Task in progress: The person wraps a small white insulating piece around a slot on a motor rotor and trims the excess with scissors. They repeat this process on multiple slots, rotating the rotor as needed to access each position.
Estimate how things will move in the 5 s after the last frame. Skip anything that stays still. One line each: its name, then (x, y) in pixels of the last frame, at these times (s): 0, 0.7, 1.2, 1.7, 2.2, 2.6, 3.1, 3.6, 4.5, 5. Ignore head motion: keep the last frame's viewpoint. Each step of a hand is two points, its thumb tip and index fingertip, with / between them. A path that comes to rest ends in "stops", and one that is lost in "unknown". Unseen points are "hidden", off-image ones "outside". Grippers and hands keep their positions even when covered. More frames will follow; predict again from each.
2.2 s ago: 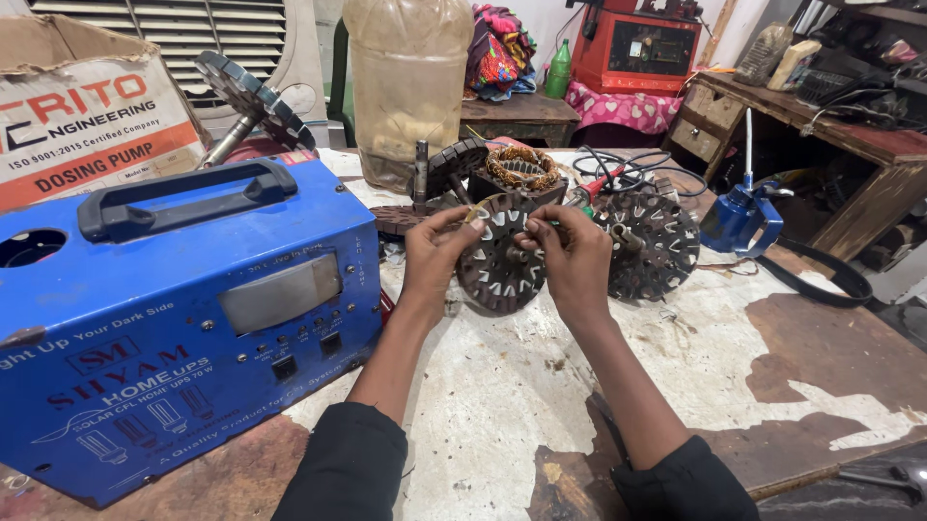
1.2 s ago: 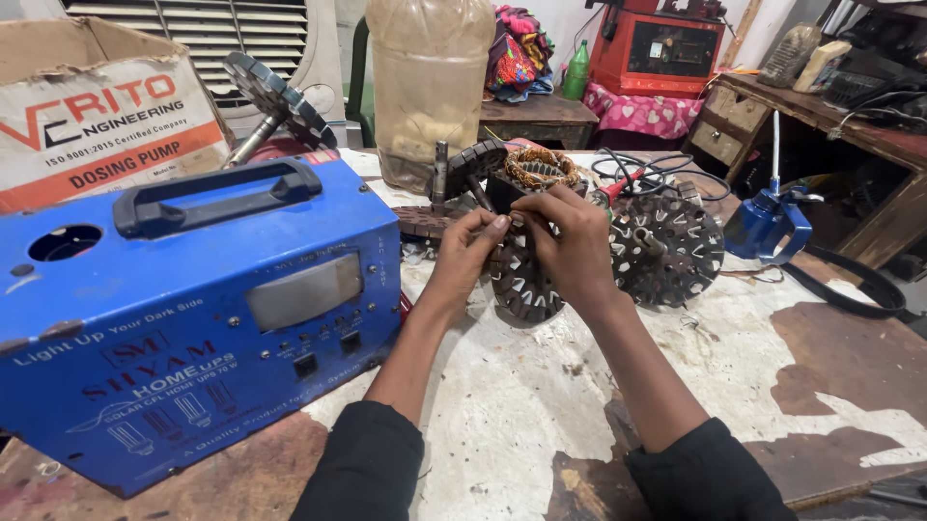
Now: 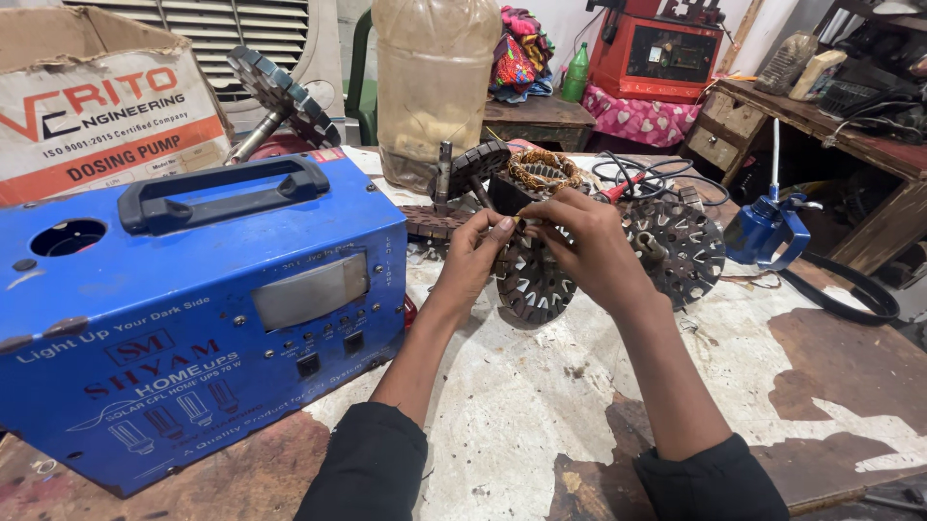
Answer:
slotted metal motor rotor: (533, 272) (532, 271) (534, 273) (538, 271) (533, 269) (568, 261) (573, 260) (561, 262) (531, 274) (536, 272)
small white insulating piece: hidden hidden hidden hidden hidden hidden hidden (476, 230) (524, 228) (536, 223)
left hand: (510, 220)/(518, 234) (512, 222)/(518, 232) (511, 224)/(518, 231) (545, 225)/(509, 226) (518, 222)/(506, 228) (466, 228)/(465, 244) (453, 278)/(459, 272) (471, 238)/(470, 220) (517, 216)/(512, 208) (530, 221)/(530, 221)
right hand: (536, 234)/(526, 213) (531, 224)/(529, 209) (527, 223)/(530, 205) (529, 259)/(538, 180) (531, 246)/(542, 208) (603, 205)/(600, 223) (607, 209)/(602, 226) (587, 208)/(587, 220) (527, 243)/(528, 216) (543, 232)/(535, 219)

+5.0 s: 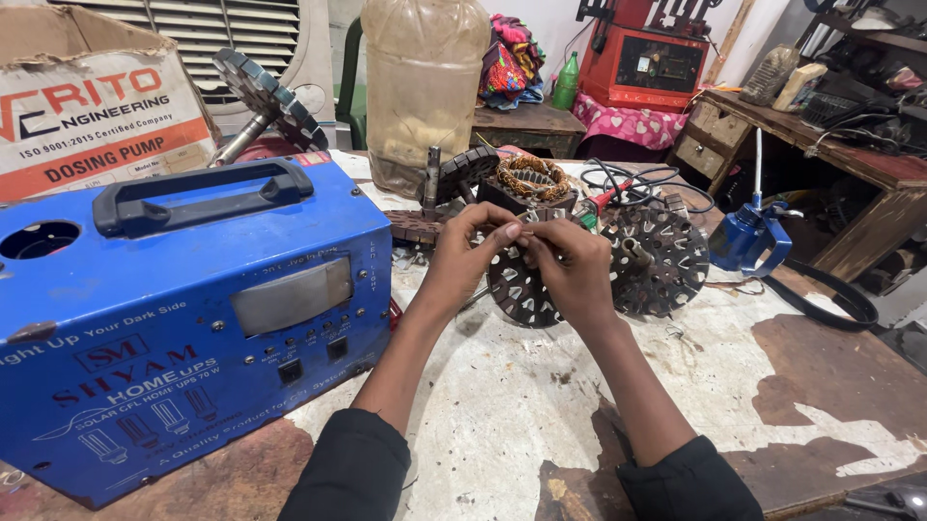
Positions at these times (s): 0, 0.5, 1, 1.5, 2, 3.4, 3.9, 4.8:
slotted metal motor rotor: (524, 278) (536, 281) (536, 281) (545, 272) stops
small white insulating piece: (524, 229) (507, 226) (514, 230) (544, 220) (553, 225) (552, 225) (536, 234) hidden
left hand: (519, 227)/(519, 227) (500, 218)/(506, 211) (511, 225)/(517, 222) (535, 262)/(531, 225) (541, 270)/(543, 226) (539, 278)/(541, 239) (531, 241)/(533, 231) (405, 217)/(423, 225)
right hand: (531, 238)/(524, 225) (508, 249)/(514, 207) (520, 242)/(521, 225) (552, 227)/(554, 220) (559, 230)/(560, 222) (560, 231)/(561, 220) (543, 239)/(543, 231) (442, 262)/(432, 250)

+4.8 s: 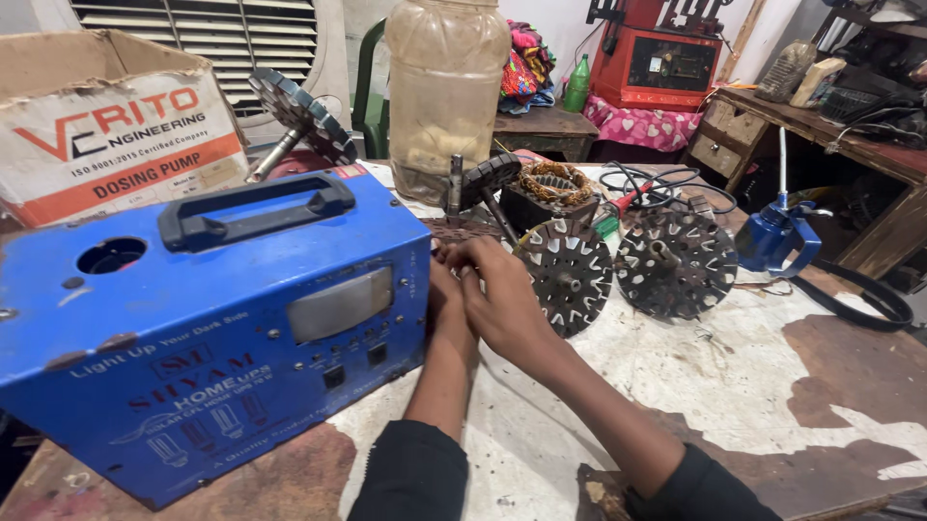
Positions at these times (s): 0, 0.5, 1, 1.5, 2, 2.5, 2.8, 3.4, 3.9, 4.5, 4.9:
large black-handled scissors: hidden hidden hidden (499, 183) (513, 199) (458, 169) (486, 158) (484, 187) (492, 241) (510, 254) (508, 256)
small white insulating piece: hidden hidden hidden hidden hidden hidden hidden (444, 164) (452, 174) (470, 194) (464, 196)
left hand: (425, 224)/(443, 231) (471, 237)/(483, 237) (488, 240)/(501, 241) (461, 230)/(473, 238) (492, 194)/(507, 193) (458, 164)/(459, 170) (492, 169)/(497, 177) (430, 160)/(440, 162) (441, 161)/(449, 179) (467, 179)/(470, 197) (459, 180)/(467, 198)
right hand: (465, 267)/(455, 256) (384, 248)/(370, 222) (419, 243)/(419, 225) (606, 158)/(590, 173) (619, 180)/(601, 200) (511, 262)/(520, 216) (508, 255)/(524, 214) (462, 278)/(516, 246) (513, 281)/(493, 292) (547, 284)/(520, 318) (523, 290)/(527, 311)

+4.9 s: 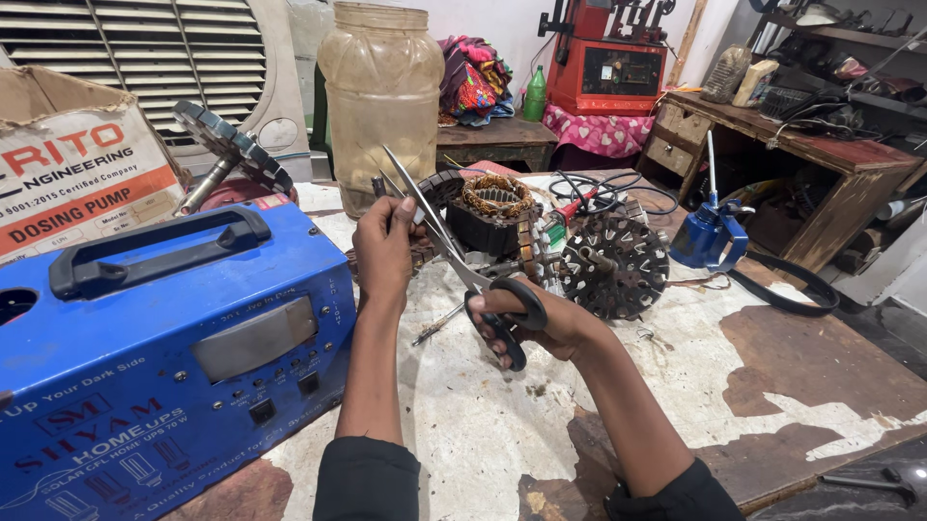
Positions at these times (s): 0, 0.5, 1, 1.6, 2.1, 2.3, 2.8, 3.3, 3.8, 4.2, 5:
large black-handled scissors: (462, 269) (468, 266) (467, 267) (474, 267) (474, 267) (473, 271) (469, 269) (468, 249) (466, 246) (479, 252) (485, 255)
small white insulating piece: (417, 213) (427, 211) (433, 215) (438, 218) (439, 220) (439, 222) (431, 221) (430, 206) (430, 196) (439, 201) (442, 202)
left hand: (411, 197)/(421, 214) (421, 197)/(431, 214) (427, 200)/(433, 221) (433, 200)/(440, 220) (436, 203)/(442, 223) (435, 205)/(441, 225) (426, 203)/(435, 224) (421, 194)/(430, 208) (422, 195)/(431, 200) (435, 200)/(443, 201) (433, 200)/(444, 210)
right hand: (478, 302)/(486, 323) (505, 296)/(477, 329) (502, 293)/(491, 329) (516, 295)/(495, 324) (515, 296)/(498, 331) (504, 301)/(503, 330) (482, 318)/(500, 324) (474, 288)/(464, 303) (475, 306)/(472, 297) (494, 304)/(486, 303) (503, 301)/(493, 304)

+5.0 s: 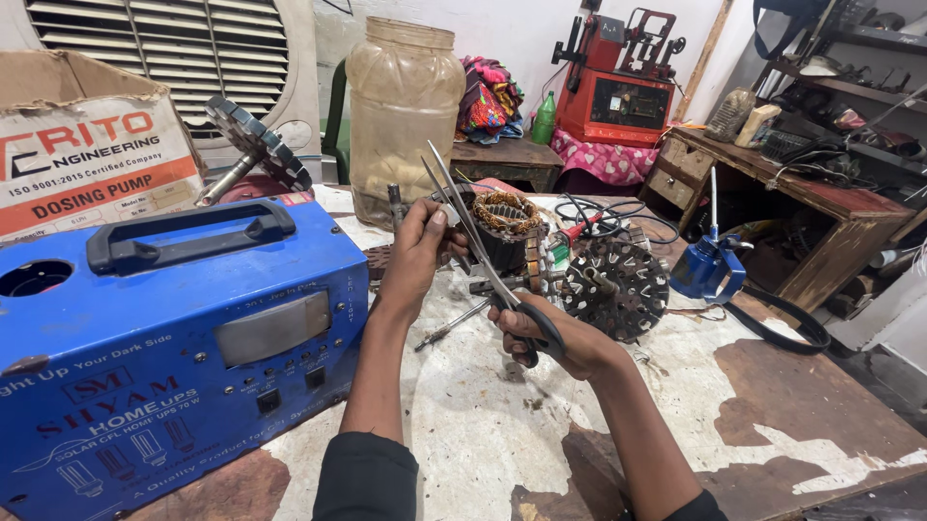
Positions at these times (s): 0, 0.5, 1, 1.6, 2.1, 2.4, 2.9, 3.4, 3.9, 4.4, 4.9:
right hand: (503, 315)/(492, 318) (504, 317)/(498, 327) (500, 318)/(493, 330) (500, 316)/(493, 328) (499, 320)/(497, 331) (503, 318)/(496, 328) (502, 320)/(503, 330) stops

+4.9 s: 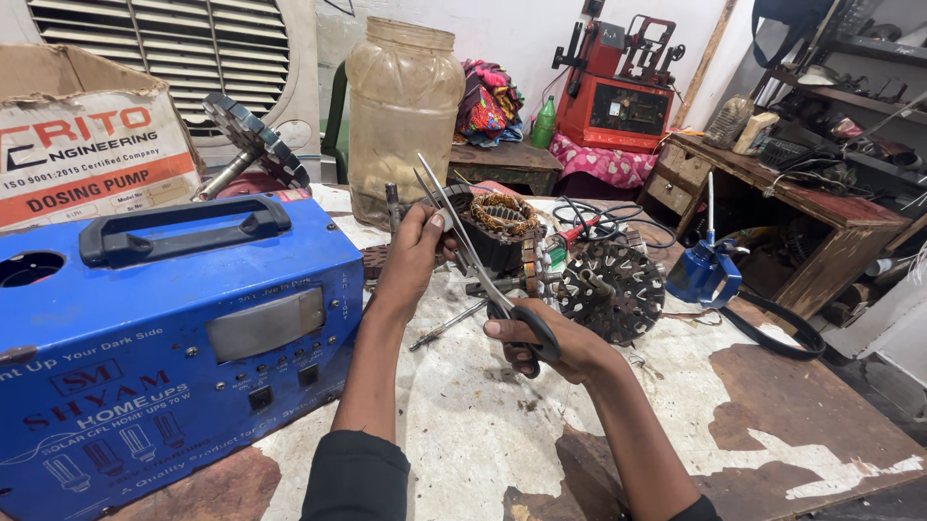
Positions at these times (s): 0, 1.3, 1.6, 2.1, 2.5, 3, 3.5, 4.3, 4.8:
right hand: (488, 326)/(506, 332) (509, 318)/(502, 341) (506, 321)/(496, 340) (503, 320)/(491, 340) (505, 318)/(493, 339) (492, 319)/(504, 340) stops

